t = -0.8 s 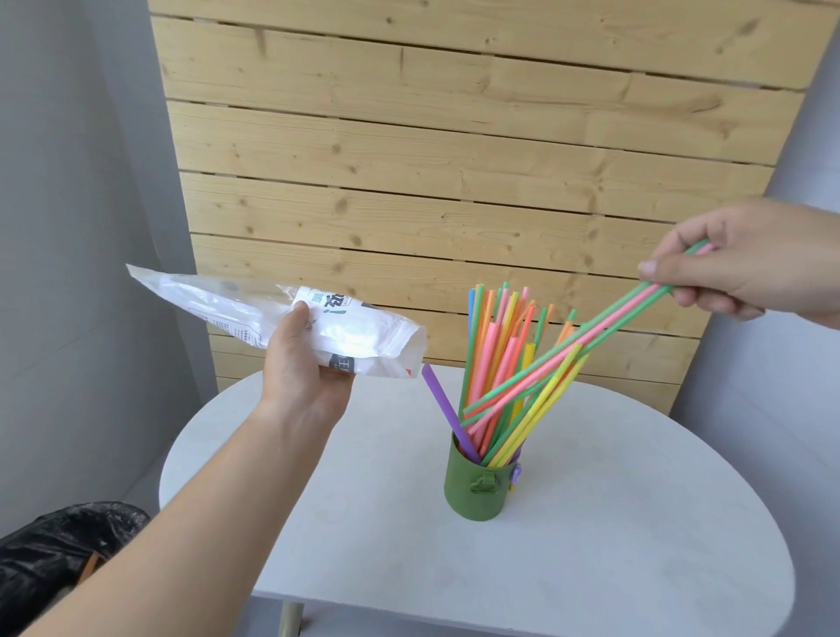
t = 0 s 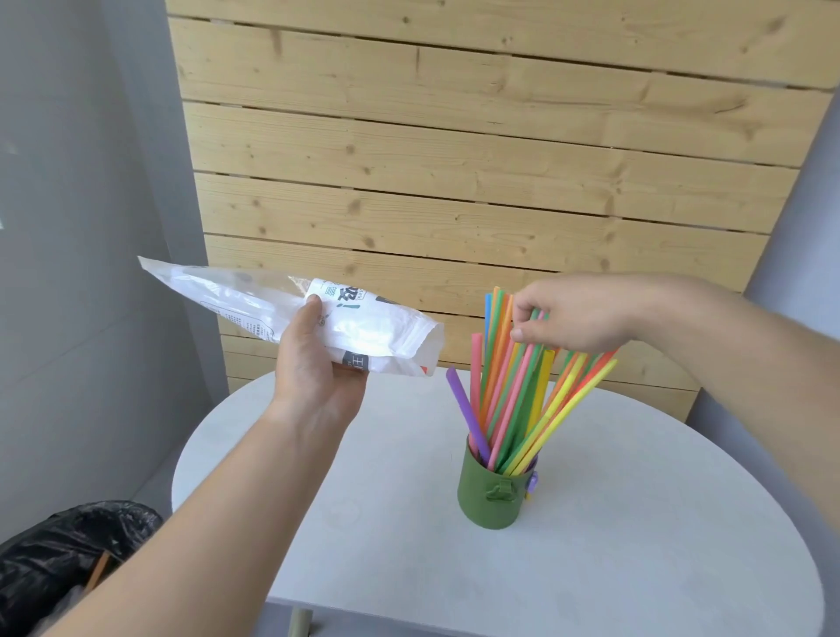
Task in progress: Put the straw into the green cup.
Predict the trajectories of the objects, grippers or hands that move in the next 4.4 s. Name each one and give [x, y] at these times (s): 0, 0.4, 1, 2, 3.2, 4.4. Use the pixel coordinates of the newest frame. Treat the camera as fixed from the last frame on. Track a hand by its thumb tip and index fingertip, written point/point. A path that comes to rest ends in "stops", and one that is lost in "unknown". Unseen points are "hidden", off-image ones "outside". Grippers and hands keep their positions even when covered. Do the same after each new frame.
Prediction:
white plastic straw package: [308, 322] [314, 321] [316, 293] [407, 237] [342, 226] [323, 334]
red-orange straw: hidden hidden hidden [425, 229] [458, 443] [567, 348]
left hand: [329, 299]/[346, 296] [335, 299]/[353, 295] [338, 273]/[360, 272] [412, 256]/[480, 282] [383, 233]/[413, 251] [309, 299]/[346, 311]
right hand: [506, 332]/[527, 339] [497, 328]/[521, 334] [495, 347]/[459, 413] [464, 393]/[428, 410] [456, 395]/[431, 416] [553, 279]/[580, 308]

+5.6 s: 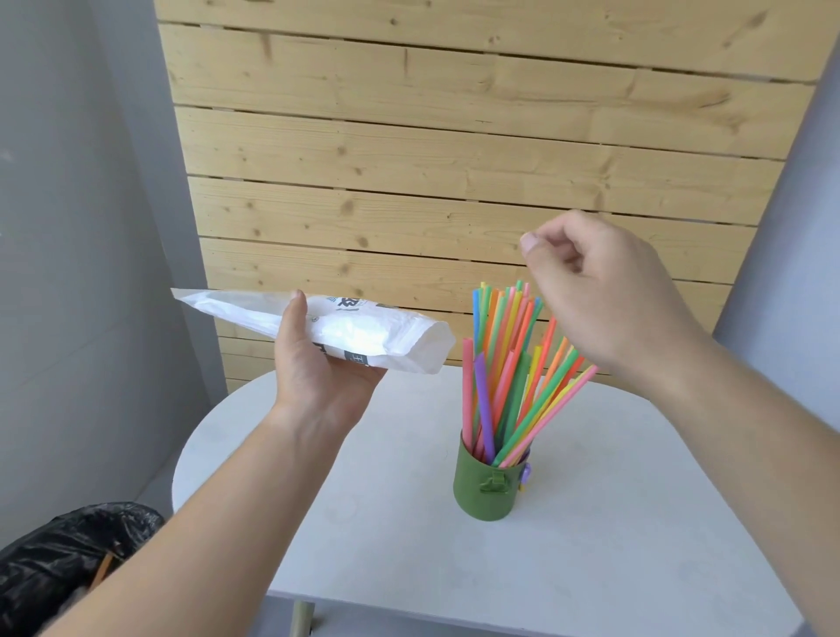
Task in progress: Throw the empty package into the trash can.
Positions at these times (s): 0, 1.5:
white plastic straw package: [328, 328] [40, 630]
left hand: [311, 289]/[351, 302] outside
right hand: [527, 230]/[522, 248] [68, 564]/[97, 581]

